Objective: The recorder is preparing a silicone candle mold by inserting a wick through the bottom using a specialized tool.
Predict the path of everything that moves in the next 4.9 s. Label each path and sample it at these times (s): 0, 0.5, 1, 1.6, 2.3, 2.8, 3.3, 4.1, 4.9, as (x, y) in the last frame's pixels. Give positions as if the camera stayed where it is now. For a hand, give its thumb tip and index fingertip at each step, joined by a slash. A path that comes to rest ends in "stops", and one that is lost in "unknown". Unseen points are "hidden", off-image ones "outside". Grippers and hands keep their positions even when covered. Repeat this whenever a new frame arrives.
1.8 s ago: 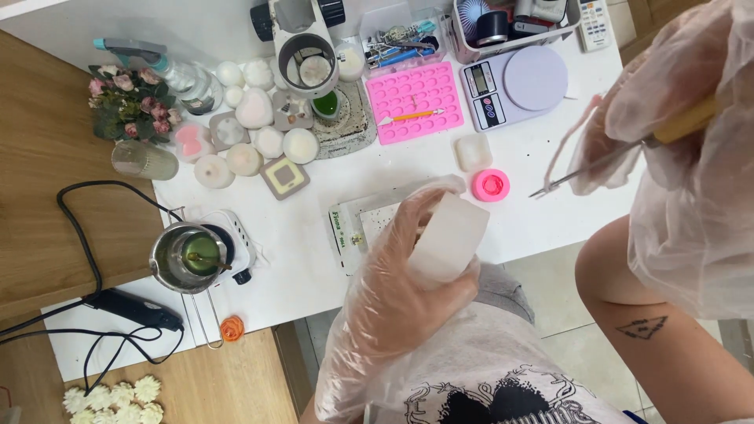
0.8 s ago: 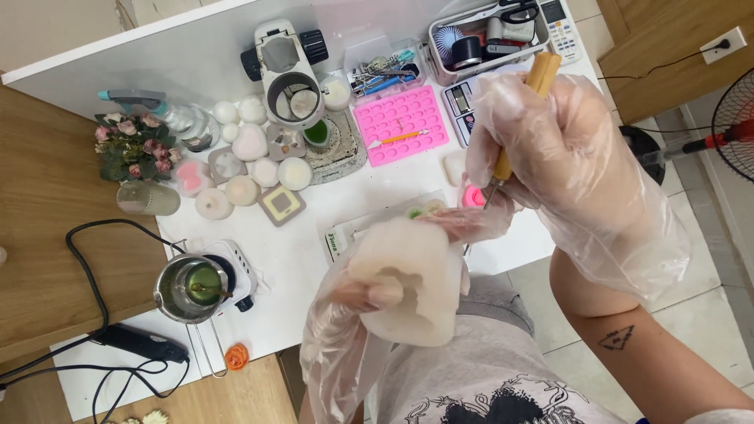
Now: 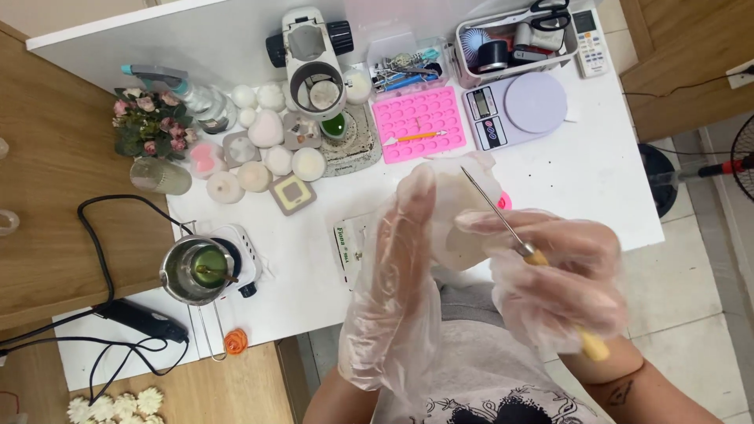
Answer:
translucent white silicone mold: (462, 212) (472, 213) (484, 215) (495, 209) (530, 223) (547, 241) (622, 208) outside outside
wooden-handled wick needle: (533, 257) (532, 256) (531, 258) (541, 247) (583, 286) (604, 303) (679, 287) outside outside
left hand: (414, 181)/(470, 184) (419, 185)/(450, 190) (434, 182)/(466, 186) (459, 207)/(464, 184) (517, 189)/(503, 201) (512, 188)/(510, 229) (596, 145)/(581, 194) outside/(739, 166) (753, 150)/(715, 189)
right hand: (503, 274)/(516, 268) (493, 255)/(510, 253) (486, 260)/(494, 251) (497, 258)/(524, 238) (537, 308)/(551, 294) (571, 355)/(576, 297) (601, 301)/(644, 277) outside (697, 324)/(741, 261)

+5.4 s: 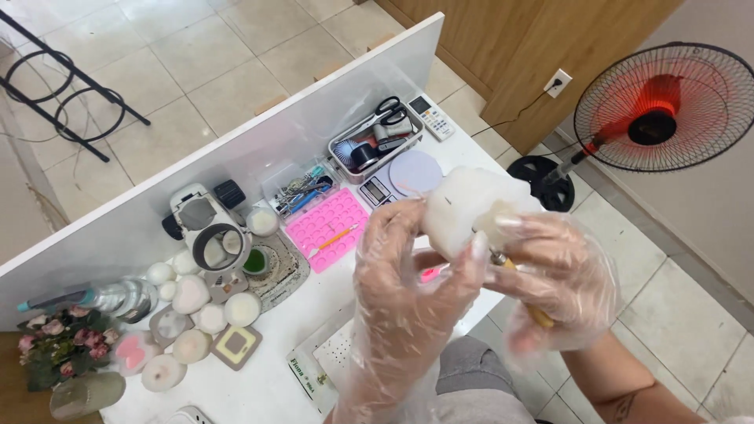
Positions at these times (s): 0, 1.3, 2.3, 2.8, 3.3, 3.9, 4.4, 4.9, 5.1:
translucent white silicone mold: (477, 212) (409, 256) (382, 267) (378, 285) (362, 276) (360, 275) (365, 277) (356, 284) (331, 295)
wooden-handled wick needle: (501, 261) (428, 280) (404, 283) (402, 302) (384, 290) (379, 286) (386, 289) (376, 301) (387, 297)
left hand: (482, 245)/(451, 208) (327, 313)/(296, 290) (279, 309)/(205, 255) (264, 298)/(227, 257) (262, 289)/(258, 259) (300, 335)/(286, 296) (330, 335)/(315, 287) (362, 324)/(309, 291) (346, 333)/(299, 306)
right hand: (481, 310)/(480, 277) (433, 286)/(429, 253) (405, 294)/(403, 262) (402, 312)/(398, 277) (383, 299)/(389, 281) (377, 301)/(382, 275) (390, 308)/(395, 274) (383, 310)/(385, 285) (379, 304)/(393, 281)

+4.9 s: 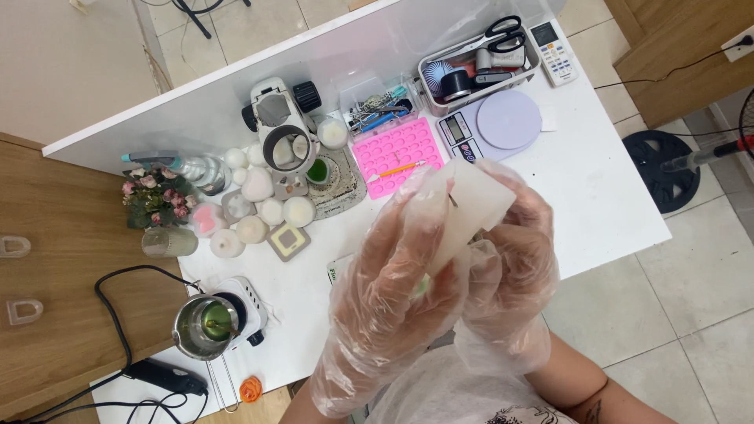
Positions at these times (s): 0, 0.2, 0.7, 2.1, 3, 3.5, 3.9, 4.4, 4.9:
translucent white silicone mold: (469, 212) (443, 214) (464, 246) (420, 250) (488, 201) (511, 189) (519, 233) (523, 239) (531, 226)
wooden-handled wick needle: (479, 238) (481, 240) (500, 325) (500, 287) (532, 199) (560, 197) (563, 254) (568, 264) (572, 249)
pale cotton wick string: hidden hidden hidden (402, 256) (488, 216) (458, 197) (489, 179) (496, 199) (516, 177)
left hand: (459, 255)/(433, 198) (437, 258)/(417, 211) (435, 291)/(412, 260) (435, 270)/(374, 226) (454, 213)/(438, 141) (399, 172)/(392, 163) (452, 231)/(428, 243) (452, 231)/(419, 217) (470, 250)/(443, 227)
right hand: (488, 248)/(492, 225) (471, 244)/(493, 226) (469, 325)/(507, 337) (509, 318)/(513, 291) (572, 220)/(546, 189) (590, 218)/(566, 199) (588, 275)/(587, 257) (589, 268)/(573, 245) (535, 288)/(524, 259)

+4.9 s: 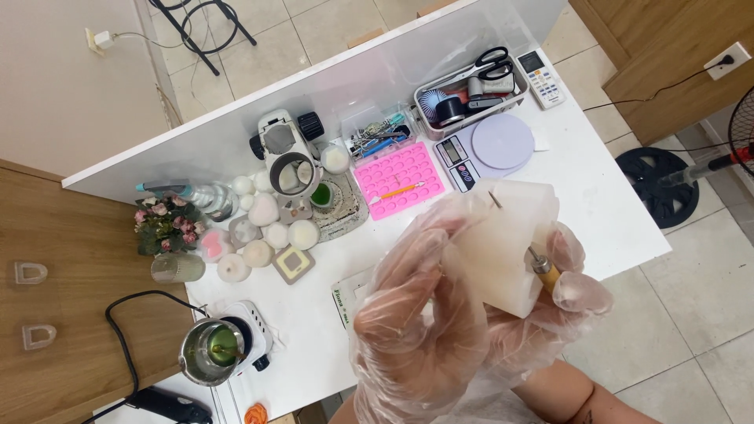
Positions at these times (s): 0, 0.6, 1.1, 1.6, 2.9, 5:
translucent white silicone mold: (504, 245) (493, 252) (472, 255) (400, 271) (404, 273) (380, 300)
wooden-handled wick needle: (542, 265) (523, 288) (503, 299) (471, 323) (474, 324) hidden
pale cotton wick string: (476, 203) hidden hidden (374, 256) (384, 263) (380, 323)
left hand: (444, 269)/(415, 248) (476, 290)/(422, 251) (476, 293)/(434, 264) (411, 301)/(361, 265) (419, 293)/(396, 258) (408, 315)/(320, 307)
right hand: (511, 303)/(501, 277) (393, 286)/(413, 266) (411, 303)/(449, 288) (447, 341)/(481, 337) (482, 357)/(499, 345) unknown

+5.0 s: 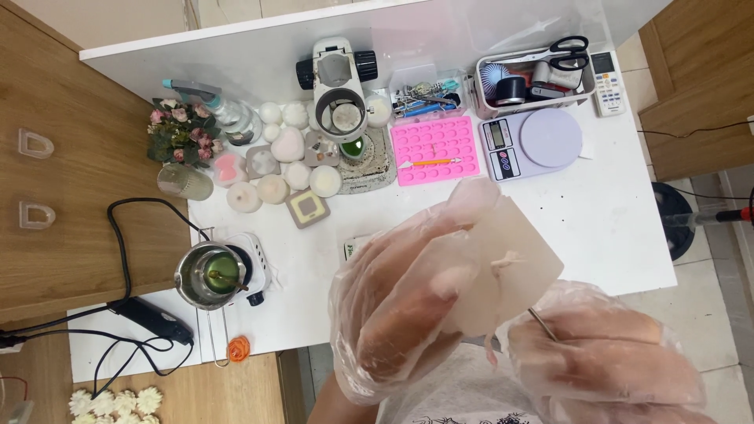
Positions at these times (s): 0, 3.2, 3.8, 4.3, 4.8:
translucent white silicone mold: (501, 269) hidden (517, 287) (485, 283) (491, 278)
wooden-handled wick needle: hidden (571, 363) (575, 357) (566, 349) (560, 343)
pale cotton wick string: (497, 294) hidden hidden (464, 314) (452, 319)

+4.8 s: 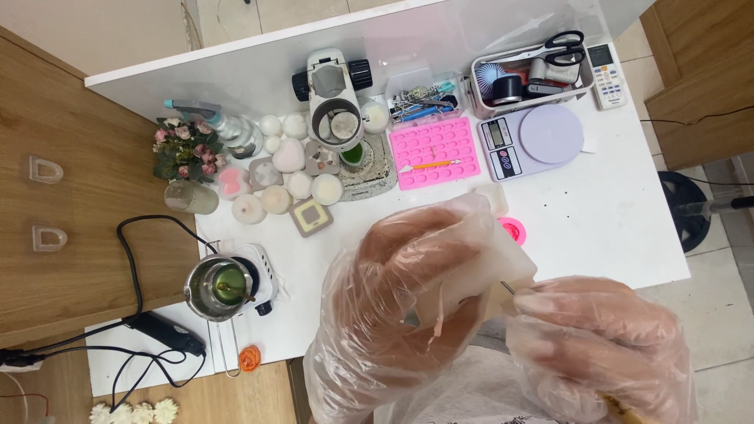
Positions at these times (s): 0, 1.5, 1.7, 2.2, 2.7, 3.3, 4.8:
translucent white silicone mold: (477, 269) (444, 338) (445, 339) (448, 336) (447, 340) (451, 343) (446, 333)
wooden-handled wick needle: (554, 333) (472, 417) (467, 411) (461, 394) (462, 396) (463, 397) (458, 385)
left hand: (486, 291)/(470, 236) (441, 368)/(431, 357) (445, 371)/(433, 355) (433, 357)/(427, 343) (426, 354)/(435, 345) (425, 356)/(429, 348) (448, 374)/(429, 319)
right hand: (524, 367)/(534, 339) (510, 401)/(471, 402) (519, 410)/(483, 391) (480, 350)/(455, 312) (495, 360)/(464, 322) (499, 358)/(469, 327) (488, 336)/(468, 307)

